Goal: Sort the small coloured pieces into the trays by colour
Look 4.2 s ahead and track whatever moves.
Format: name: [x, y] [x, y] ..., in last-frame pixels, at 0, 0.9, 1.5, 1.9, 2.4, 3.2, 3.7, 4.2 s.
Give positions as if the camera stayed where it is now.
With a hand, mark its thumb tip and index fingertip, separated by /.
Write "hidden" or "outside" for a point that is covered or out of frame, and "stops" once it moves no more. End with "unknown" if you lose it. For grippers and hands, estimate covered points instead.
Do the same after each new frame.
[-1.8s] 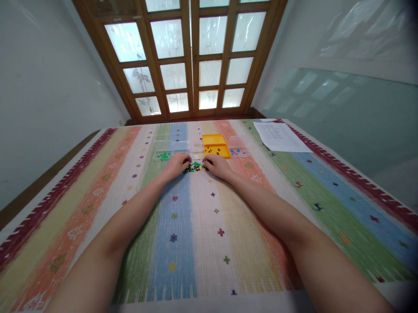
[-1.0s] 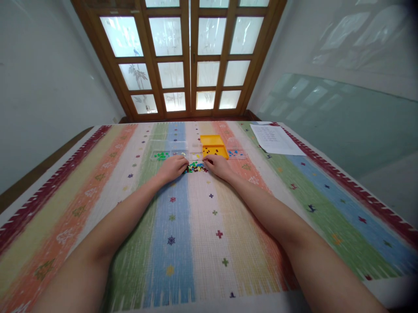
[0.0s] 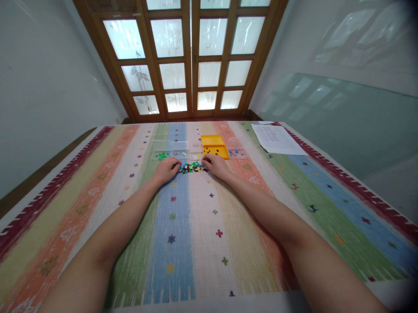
right hand: [203, 162]/[203, 163] [240, 145]/[236, 144] [216, 155]/[212, 156] [207, 169]/[204, 169] [206, 166]/[205, 168] [216, 152]/[216, 154] [205, 170]/[203, 170] [203, 170]/[202, 172]

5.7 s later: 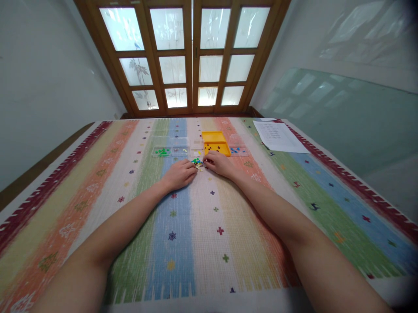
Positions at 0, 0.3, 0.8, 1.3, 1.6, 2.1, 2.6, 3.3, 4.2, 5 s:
left hand: [196, 174]/[198, 175] [198, 178]/[202, 176] [198, 180]/[205, 175] [198, 179]/[203, 175] [199, 180]/[205, 176] [200, 178]/[205, 170] [184, 159]/[190, 151] [183, 161]/[188, 156] [187, 164]/[192, 163] [173, 157]/[174, 150]
right hand: [206, 162]/[204, 163] [216, 153]/[215, 154] [207, 162]/[207, 163] [218, 150]/[217, 151] [215, 153]/[214, 155] [211, 155]/[210, 157] [209, 157]/[209, 159] [201, 168]/[202, 169] [205, 153]/[204, 154] [205, 154]/[204, 151]

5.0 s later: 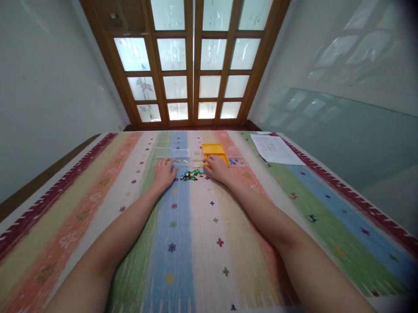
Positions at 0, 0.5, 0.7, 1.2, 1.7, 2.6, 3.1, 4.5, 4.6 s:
left hand: [174, 168]/[176, 161] [176, 170]/[177, 164] [176, 170]/[178, 165] [175, 169]/[178, 164] [175, 169]/[178, 164] [183, 172]/[185, 173] stops
right hand: [205, 165]/[204, 163] [204, 167]/[202, 165] [205, 167]/[203, 166] [205, 166]/[204, 166] [205, 166]/[204, 165] [205, 173]/[203, 174] [231, 159]/[230, 159] [235, 160]/[232, 158] [232, 158]/[228, 156]

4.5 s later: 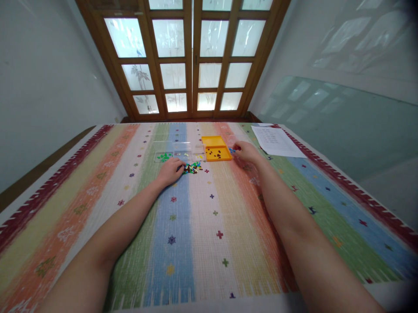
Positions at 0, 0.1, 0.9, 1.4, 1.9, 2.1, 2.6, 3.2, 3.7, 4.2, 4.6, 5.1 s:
left hand: [184, 167]/[186, 168] [184, 167]/[186, 168] [184, 167]/[187, 168] [184, 167]/[187, 166] [182, 166]/[185, 166] [179, 165]/[183, 166] [177, 166]/[178, 166] [163, 156]/[164, 155] [164, 156]/[165, 155] [176, 161]/[178, 161] [177, 164]/[180, 163] [179, 165]/[181, 166]
right hand: [236, 152]/[233, 151] [232, 150]/[229, 149] [204, 166]/[201, 165] [208, 161]/[206, 161] [239, 146]/[237, 147] [238, 148]/[237, 148] [235, 147]/[234, 148] [218, 153]/[216, 153] [203, 166]/[198, 165] [205, 163]/[203, 165] [208, 155]/[207, 156] [236, 146]/[236, 148]

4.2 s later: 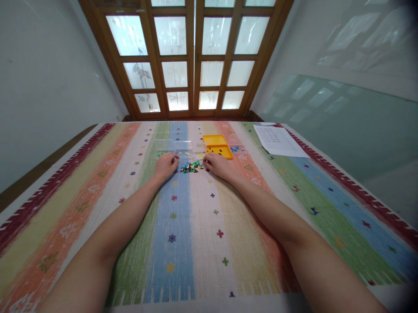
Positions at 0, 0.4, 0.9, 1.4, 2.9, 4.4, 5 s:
left hand: [177, 160]/[179, 160] [179, 162]/[181, 162] [180, 164]/[182, 164] [181, 164]/[183, 165] [181, 164]/[182, 165] [181, 167]/[185, 168] [182, 172]/[186, 172]
right hand: [206, 162]/[204, 164] [209, 154]/[208, 155] [238, 145]/[237, 147] [205, 163]/[199, 161] [208, 161]/[206, 160] [218, 155]/[214, 154] [219, 155]/[214, 155]

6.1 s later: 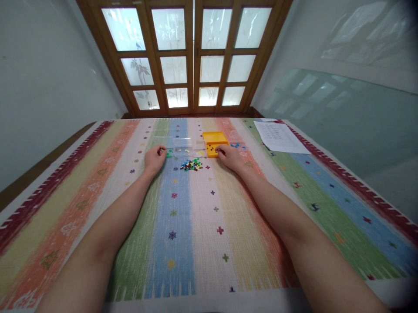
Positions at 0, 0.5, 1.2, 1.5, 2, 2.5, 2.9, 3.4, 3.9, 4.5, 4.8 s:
left hand: [166, 152]/[166, 151] [161, 151]/[162, 152] [181, 168]/[184, 168] [182, 170]/[186, 170] [182, 167]/[185, 167] [167, 152]/[169, 152] [162, 150]/[162, 150] [163, 151]/[163, 153] [166, 152]/[166, 154] [168, 154]/[169, 156] [169, 155]/[170, 155]
right hand: [219, 152]/[215, 151] [219, 152]/[214, 151] [219, 153]/[214, 152] [219, 153]/[214, 152] [218, 153]/[214, 152] [217, 154]/[212, 153] [216, 154]/[211, 154] [198, 168]/[196, 170] [198, 170]/[196, 171] [212, 151]/[212, 153] [219, 148]/[218, 150]

